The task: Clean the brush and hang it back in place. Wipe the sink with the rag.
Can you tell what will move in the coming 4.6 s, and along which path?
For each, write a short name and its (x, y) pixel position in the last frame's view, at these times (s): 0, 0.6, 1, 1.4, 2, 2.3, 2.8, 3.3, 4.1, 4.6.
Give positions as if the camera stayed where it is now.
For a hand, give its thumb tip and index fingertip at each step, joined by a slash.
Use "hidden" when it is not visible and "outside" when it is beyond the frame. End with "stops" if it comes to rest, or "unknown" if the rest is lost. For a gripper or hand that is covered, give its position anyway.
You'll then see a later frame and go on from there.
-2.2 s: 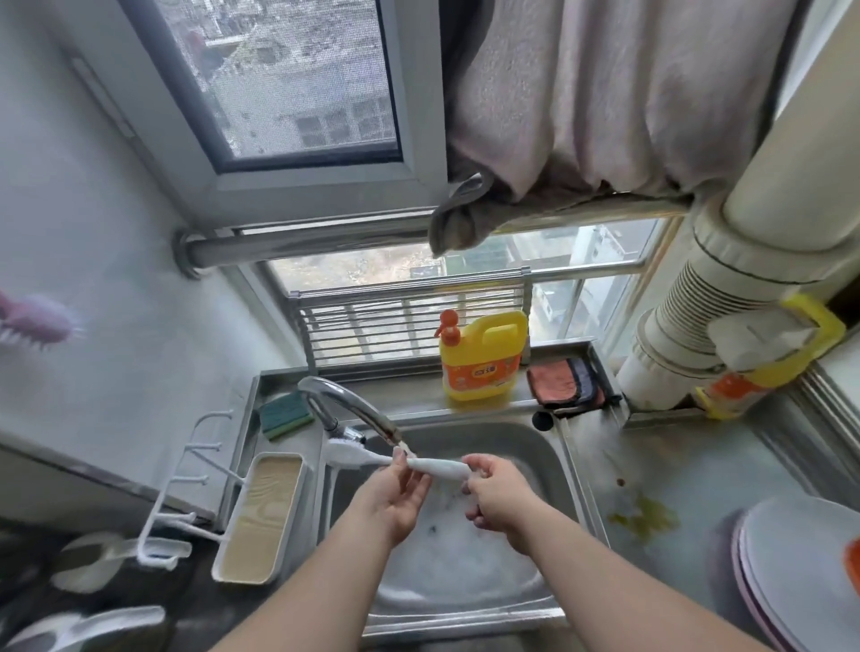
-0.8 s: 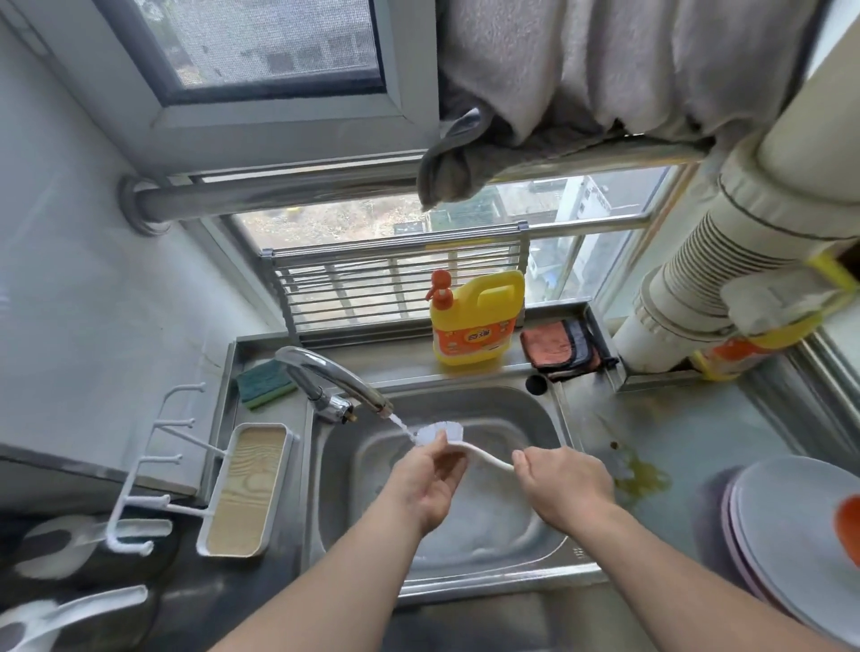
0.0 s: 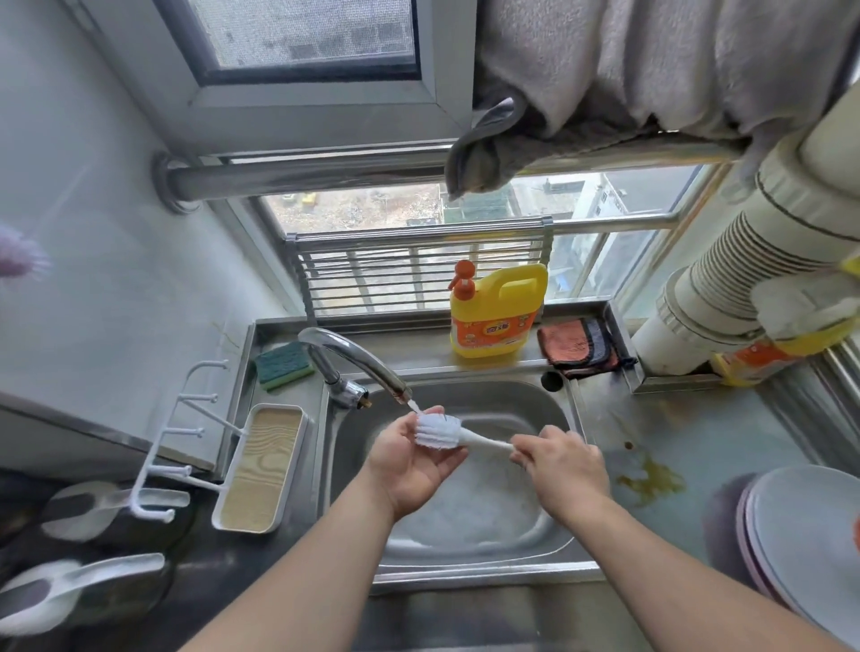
white dish brush: (481, 441) (446, 423) (377, 423) (455, 472) (528, 432) (367, 262) (40, 102) (80, 155) (113, 234) hidden
yellow detergent jug with red pump: (494, 313) (494, 313) (494, 313) (494, 313) (494, 313) (494, 313) hidden hidden (493, 313) (750, 388)
left hand: (420, 416)/(440, 414) (385, 403)/(399, 405) (332, 412)/(314, 405) (388, 467)/(394, 472) (532, 451)/(532, 453) (374, 261)/(379, 258) outside outside/(22, 132) (476, 340)/(448, 294) (700, 390)/(713, 350)
right hand: (511, 447)/(520, 454) (481, 416)/(485, 423) (420, 423)/(420, 417) (503, 471)/(511, 469) (517, 444)/(519, 444) (376, 300)/(366, 277) outside/(6, 118) (95, 161)/(113, 191) (496, 324)/(519, 288) (818, 398)/(850, 372)

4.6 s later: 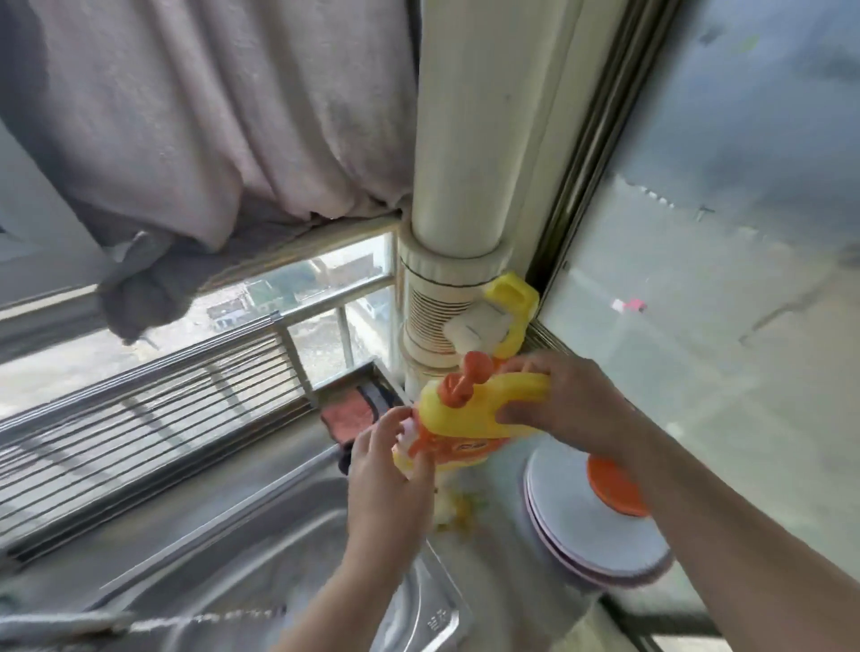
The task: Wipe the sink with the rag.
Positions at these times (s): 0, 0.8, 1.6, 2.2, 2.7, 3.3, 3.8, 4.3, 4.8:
yellow detergent jug with red pump: (468, 417) (548, 362) stops
red and gray rag: (355, 414) (355, 414) (360, 414) (397, 471) (441, 441) (440, 484) (502, 582) outside (519, 592)
left hand: (426, 445)/(419, 408) (563, 410)/(559, 387) (336, 552)/(339, 535) (357, 473)/(359, 439) (355, 403)/(361, 410) (447, 527)/(441, 516) outside (372, 649)/(374, 637) outside
right hand: (491, 421)/(505, 386) (578, 367)/(589, 353) (359, 448)/(352, 434) (409, 406)/(409, 416) (448, 398)/(449, 402) (440, 492)/(438, 476) (486, 639)/(466, 566) outside (503, 632)/(503, 582)

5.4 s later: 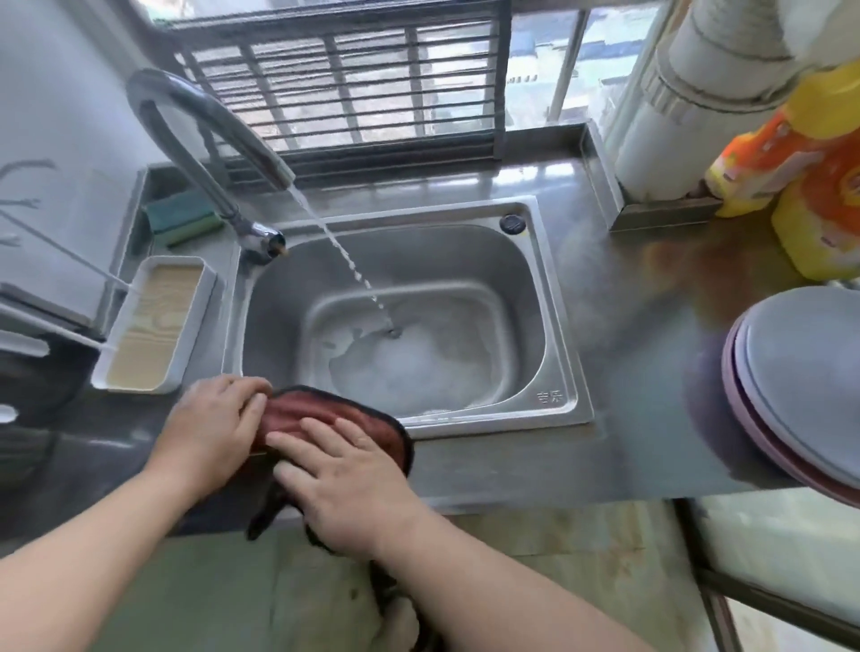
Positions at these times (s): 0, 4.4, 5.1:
red and gray rag: (329, 444) (315, 251) (357, 132)
left hand: (256, 398)/(262, 399) (273, 419)/(267, 420) (273, 420)/(269, 418)
right hand: (308, 500)/(285, 471) (254, 237)/(287, 257) (359, 125)/(338, 91)

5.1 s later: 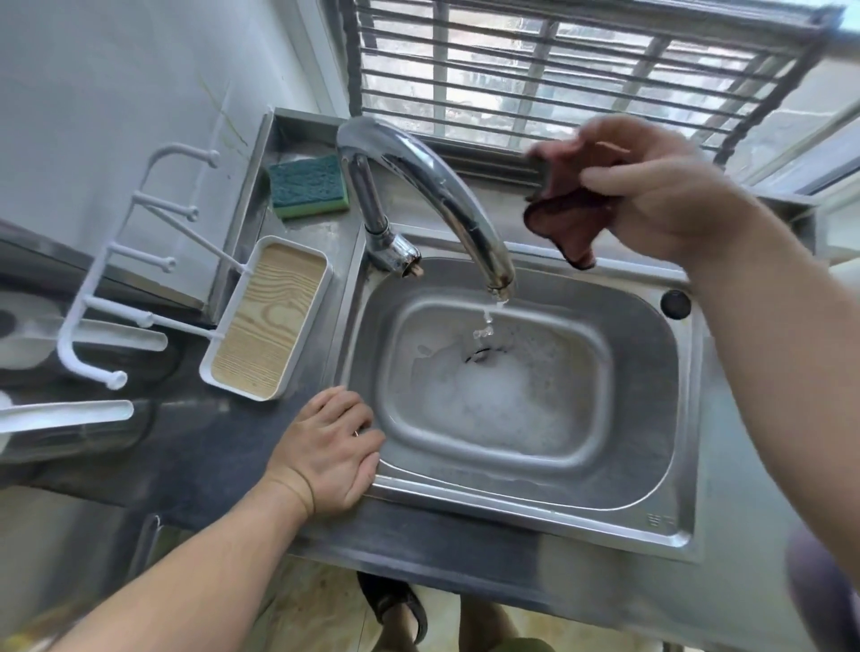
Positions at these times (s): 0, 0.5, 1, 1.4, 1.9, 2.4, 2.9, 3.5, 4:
red and gray rag: (575, 199) (530, 375) (495, 512) (526, 493) (651, 455) (691, 318) (560, 255) (530, 267) (398, 440)
left hand: (372, 457)/(365, 449) (371, 459)/(365, 452) (362, 464)/(382, 425) (358, 465)/(382, 430) (361, 461)/(379, 433) (360, 465)/(381, 437) (361, 455)/(382, 435) (361, 474)/(384, 440) (368, 466)/(373, 437)

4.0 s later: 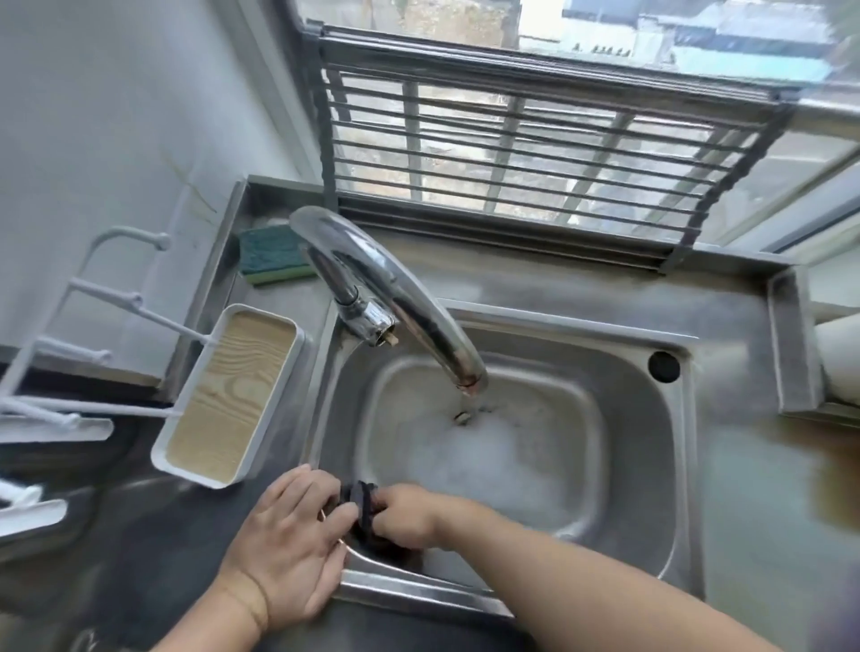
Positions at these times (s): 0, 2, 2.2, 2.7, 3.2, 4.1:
red and gray rag: (374, 522) hidden (604, 479) (488, 439) (495, 432) (450, 466)

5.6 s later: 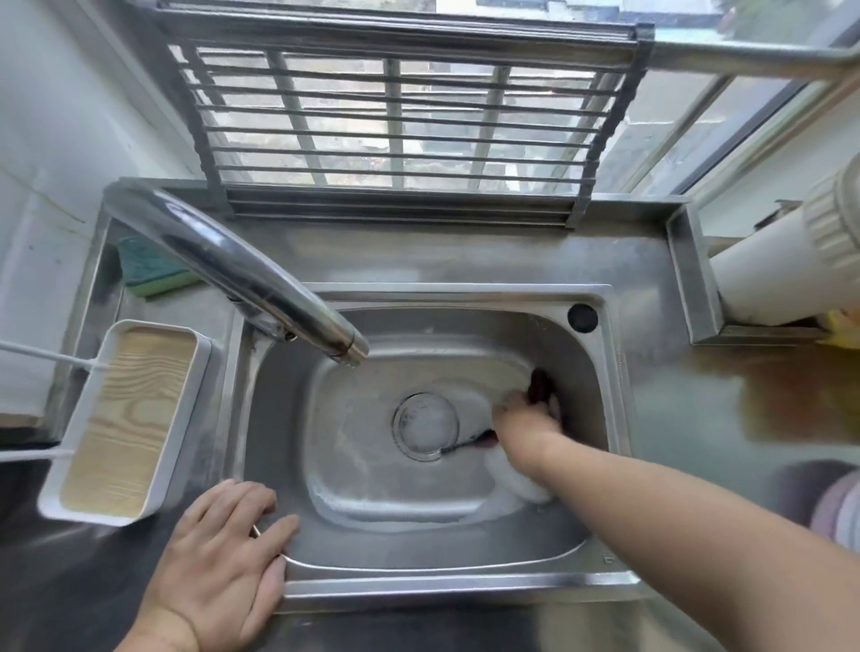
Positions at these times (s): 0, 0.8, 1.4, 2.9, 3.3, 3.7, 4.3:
red and gray rag: (529, 410) (521, 370) (392, 488) (445, 476) (451, 442) (429, 428) (438, 437)
left hand: (274, 563)/(286, 528) (275, 565)/(283, 530) (274, 561)/(289, 536) (415, 459)/(411, 419) (424, 404)/(414, 407) (423, 426)/(429, 426) (424, 448)/(437, 418)
right hand: (522, 432)/(510, 417) (527, 386)/(520, 380) (375, 503)/(377, 495) (445, 455)/(432, 474) (452, 455)/(437, 446) (433, 409)/(399, 426) (431, 484)/(422, 479)

